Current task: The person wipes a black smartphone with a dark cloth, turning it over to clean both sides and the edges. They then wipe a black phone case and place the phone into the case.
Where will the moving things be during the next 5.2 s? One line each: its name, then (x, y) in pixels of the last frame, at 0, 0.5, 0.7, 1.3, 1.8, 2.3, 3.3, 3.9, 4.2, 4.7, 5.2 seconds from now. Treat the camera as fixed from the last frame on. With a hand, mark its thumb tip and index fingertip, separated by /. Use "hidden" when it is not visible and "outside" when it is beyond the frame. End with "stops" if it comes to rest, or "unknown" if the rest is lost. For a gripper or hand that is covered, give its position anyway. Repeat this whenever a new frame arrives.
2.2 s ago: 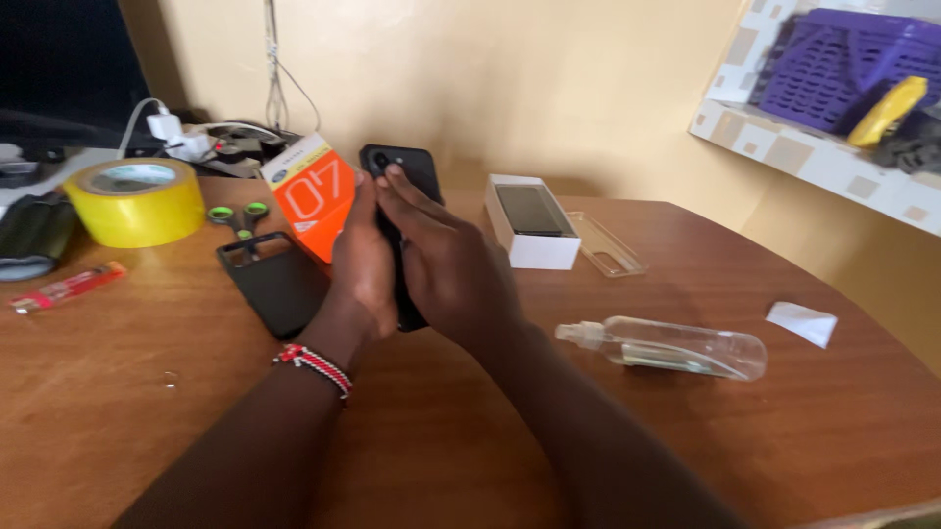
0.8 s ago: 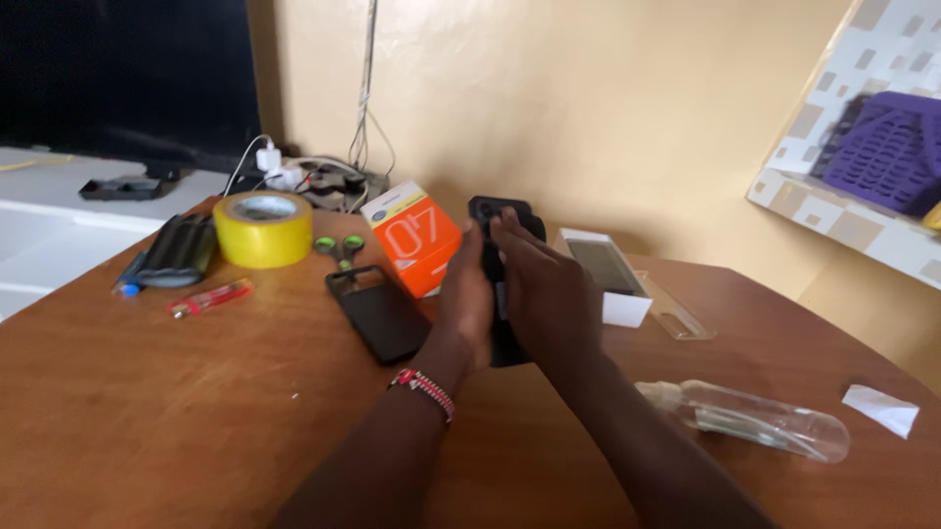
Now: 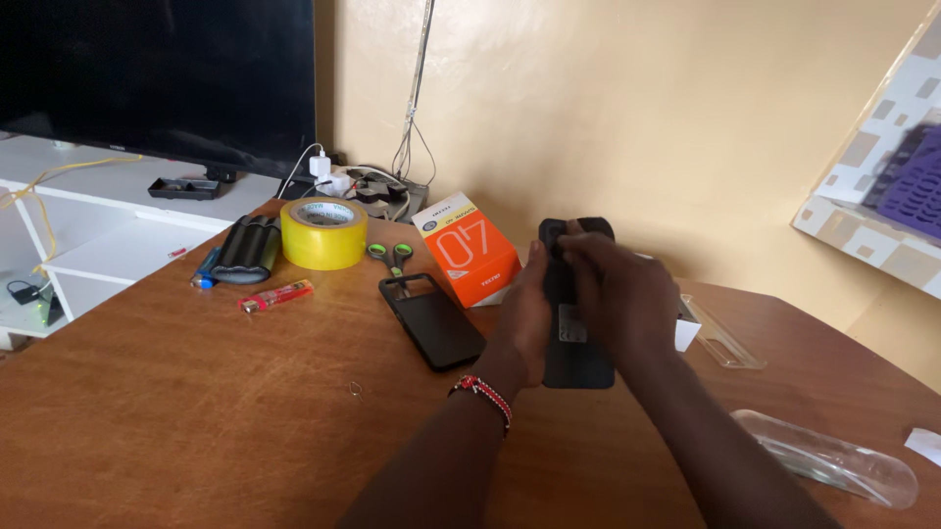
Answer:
black smartphone: (576, 304) (584, 305) (578, 300) (589, 304) (602, 324) (610, 316) hidden (604, 345) (613, 364) stops
black phone case: (431, 320) (431, 320) (431, 320) (431, 320) (431, 320) (424, 299) (586, 297) (582, 309) (569, 316) (586, 270) (622, 271)
dark cloth: (560, 279) (568, 285) (580, 315) (614, 394) (623, 394) hidden hidden (584, 374) (610, 371) (571, 289) (596, 301)
left hand: (531, 240)/(577, 250) (540, 242)/(578, 251) (535, 242)/(574, 256) (550, 252)/(558, 261) (516, 300)/(472, 266) (494, 335)/(453, 305) (592, 335)/(575, 279) (578, 333)/(562, 295) (553, 312)/(554, 287) (537, 254)/(576, 257) (566, 268)/(597, 267)
right hand: (571, 265)/(565, 253) (580, 276)/(573, 251) (566, 290)/(558, 268) (581, 316)/(574, 296) (587, 318)/(583, 304) (599, 335)/(594, 312) (567, 328)/(581, 322) (568, 347)/(597, 313) (592, 300)/(605, 301) (561, 287)/(579, 242) (603, 287)/(619, 249)

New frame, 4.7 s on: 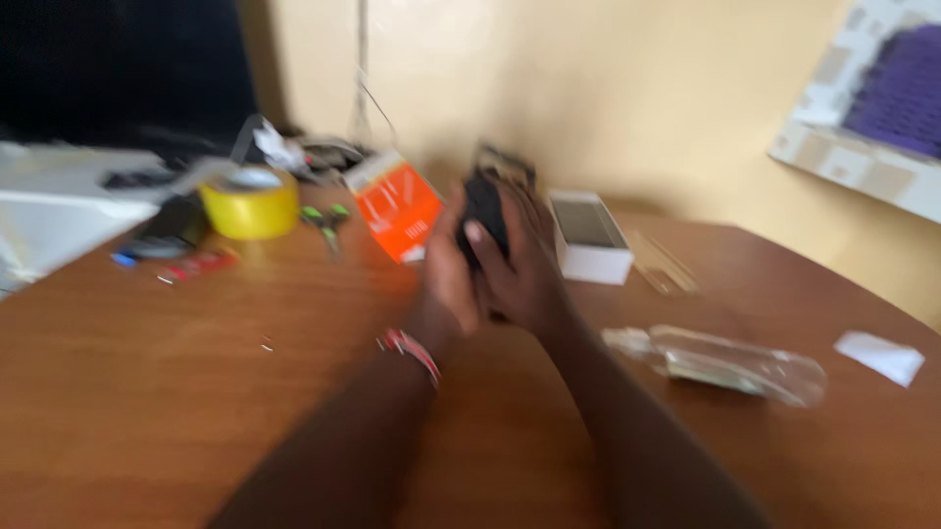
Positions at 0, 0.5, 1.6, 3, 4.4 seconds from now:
black phone case: (503, 198) (547, 205) (531, 252) (506, 190) (503, 199)
dark cloth: (482, 217) (518, 231) (510, 244) (489, 239) (491, 233)
clear spray bottle: (723, 364) (723, 364) (723, 364) (575, 279) (574, 279)
left hand: (455, 187)/(497, 187) (487, 199)/(520, 195) (492, 180)/(529, 190) (489, 180)/(509, 181) (489, 193)/(497, 177)
right hand: (472, 216)/(485, 166) (522, 215)/(537, 173) (508, 247)/(521, 216) (546, 202)/(517, 200) (526, 241)/(532, 172)

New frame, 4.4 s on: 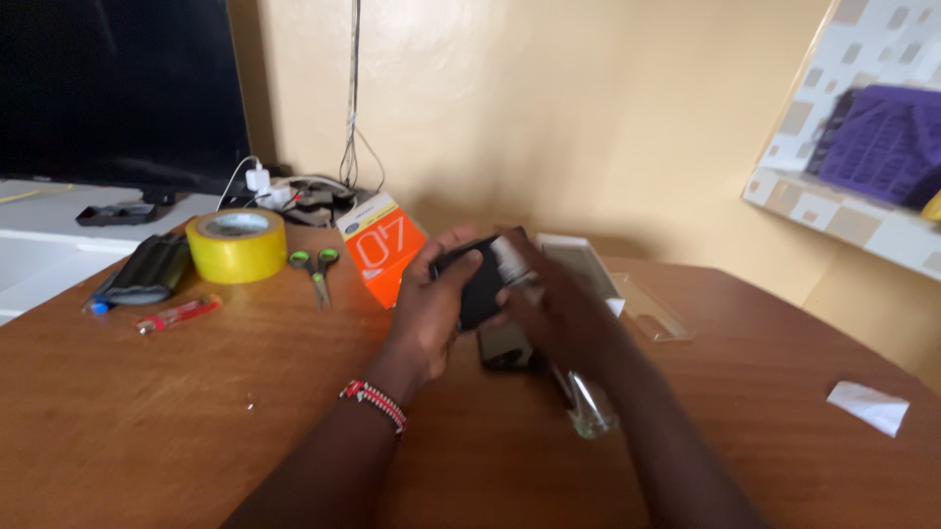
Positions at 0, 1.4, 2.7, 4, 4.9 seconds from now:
black phone case: (485, 272) (755, 310) (615, 288) (603, 287) (489, 312)
dark cloth: (473, 294) (689, 366) stops
clear spray bottle: (556, 345) (732, 362) (649, 350) (656, 354) (553, 360)
clear phone case: (651, 309) (633, 289) (562, 275) (550, 262) (402, 349)
left hand: (472, 256)/(479, 240) (679, 329)/(671, 317) (564, 275)/(556, 260) (562, 266)/(555, 237) (375, 381)/(380, 343)
right hand: (508, 303)/(512, 235) (788, 326)/(852, 343) (665, 289)/(671, 267) (649, 291)/(652, 257) (533, 302)/(528, 272)

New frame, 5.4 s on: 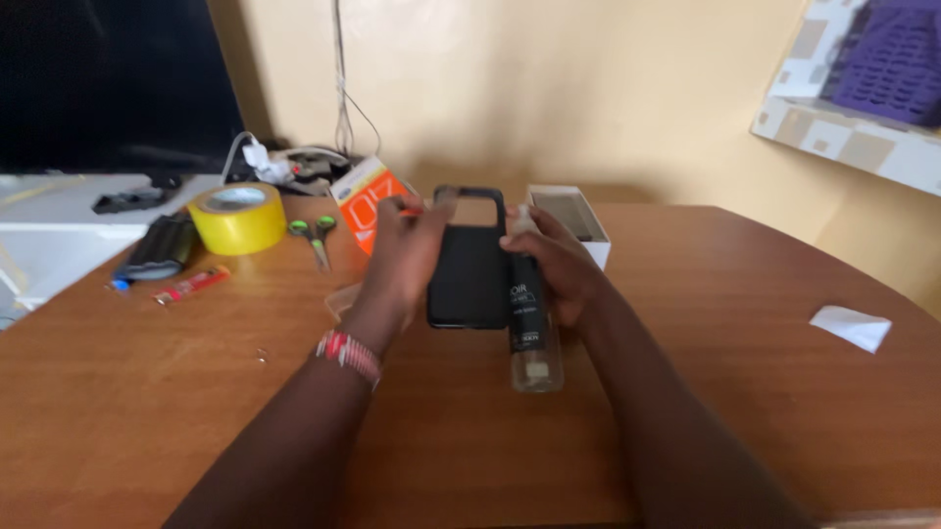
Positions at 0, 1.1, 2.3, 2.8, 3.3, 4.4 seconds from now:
black phone case: (468, 259) (421, 238) (439, 236) (441, 236) (412, 226) (451, 235)
clear spray bottle: (531, 304) (511, 310) hidden hidden hidden hidden
left hand: (440, 206)/(434, 213) (376, 194)/(443, 220) (404, 212)/(464, 217) (435, 228)/(443, 230) (402, 203)/(433, 231) (433, 216)/(452, 212)
right hand: (511, 249)/(507, 217) (512, 226)/(487, 225) (478, 269)/(482, 212) (491, 247)/(502, 193) (489, 244)/(498, 190) (500, 238)/(494, 202)

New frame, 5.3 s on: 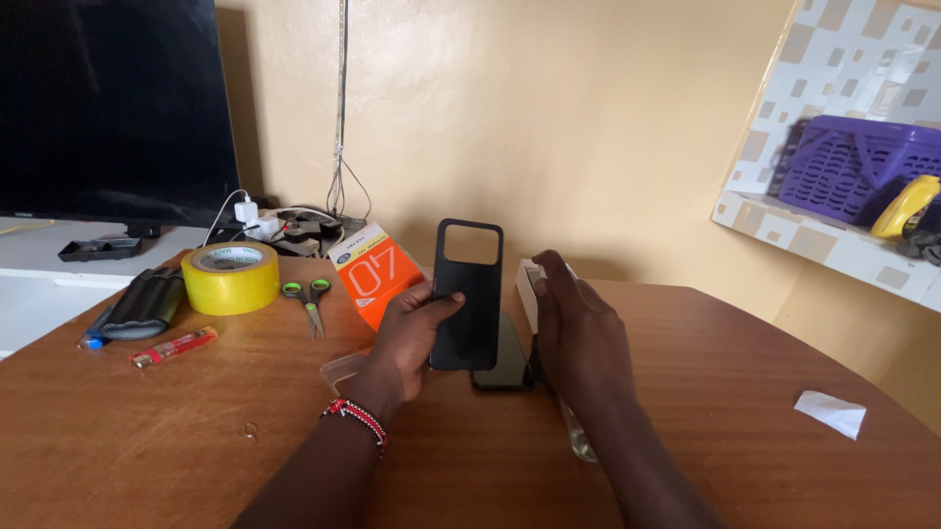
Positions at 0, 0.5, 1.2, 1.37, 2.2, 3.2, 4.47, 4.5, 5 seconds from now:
black phone case: (468, 295) (456, 289) (451, 293) (455, 295) (483, 282) (498, 291) (497, 322) (496, 324) (492, 314)
dark cloth: (610, 370) (610, 370) (610, 370) (610, 370) (471, 345) (452, 320) (512, 296) (511, 296) (501, 288)
clear spray bottle: (568, 404) (566, 442) hidden hidden (650, 421) stops
left hand: (460, 297)/(471, 289) (424, 283)/(446, 278) (445, 295)/(444, 280) (454, 301)/(457, 283) (453, 280)/(470, 279) (450, 268)/(490, 261) (449, 272)/(497, 284) (456, 275)/(501, 286) (449, 269)/(496, 280)
right hand: (540, 286)/(537, 256) (503, 309)/(495, 280) (567, 322)/(575, 284) (592, 329)/(603, 300) (484, 356)/(471, 318) (470, 325)/(467, 282) (489, 295)/(504, 263) (491, 292)/(507, 260) (495, 286)/(506, 257)

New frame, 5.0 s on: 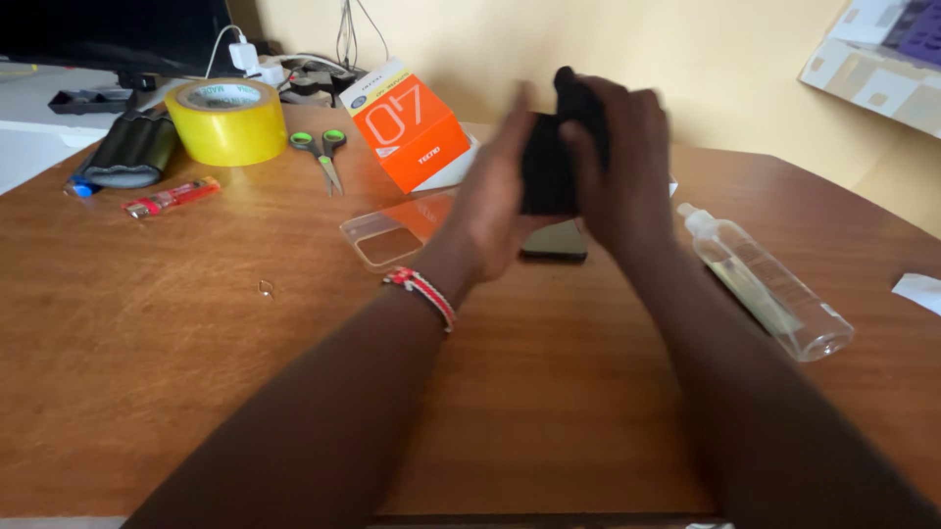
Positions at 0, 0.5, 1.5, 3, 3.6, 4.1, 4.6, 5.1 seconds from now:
black phone case: (553, 165) (538, 137) (547, 145) (564, 118) (534, 126) (548, 136) (540, 139) (537, 115)
dark cloth: (582, 115) (590, 125) (578, 106) (598, 131) (541, 121) (557, 131) (557, 127) (519, 155)
left hand: (505, 97)/(559, 121) (509, 106)/(527, 108) (568, 159)/(577, 144) (546, 113)/(558, 100) (469, 77)/(537, 57) (483, 90)/(548, 75) (490, 87)/(549, 72) (484, 86)/(538, 70)
right hand: (564, 123)/(584, 81) (543, 149)/(558, 82) (581, 115)/(576, 90) (591, 142)/(595, 105) (536, 151)/(540, 107) (552, 157)/(543, 114) (538, 154)/(552, 110) (524, 171)/(536, 129)

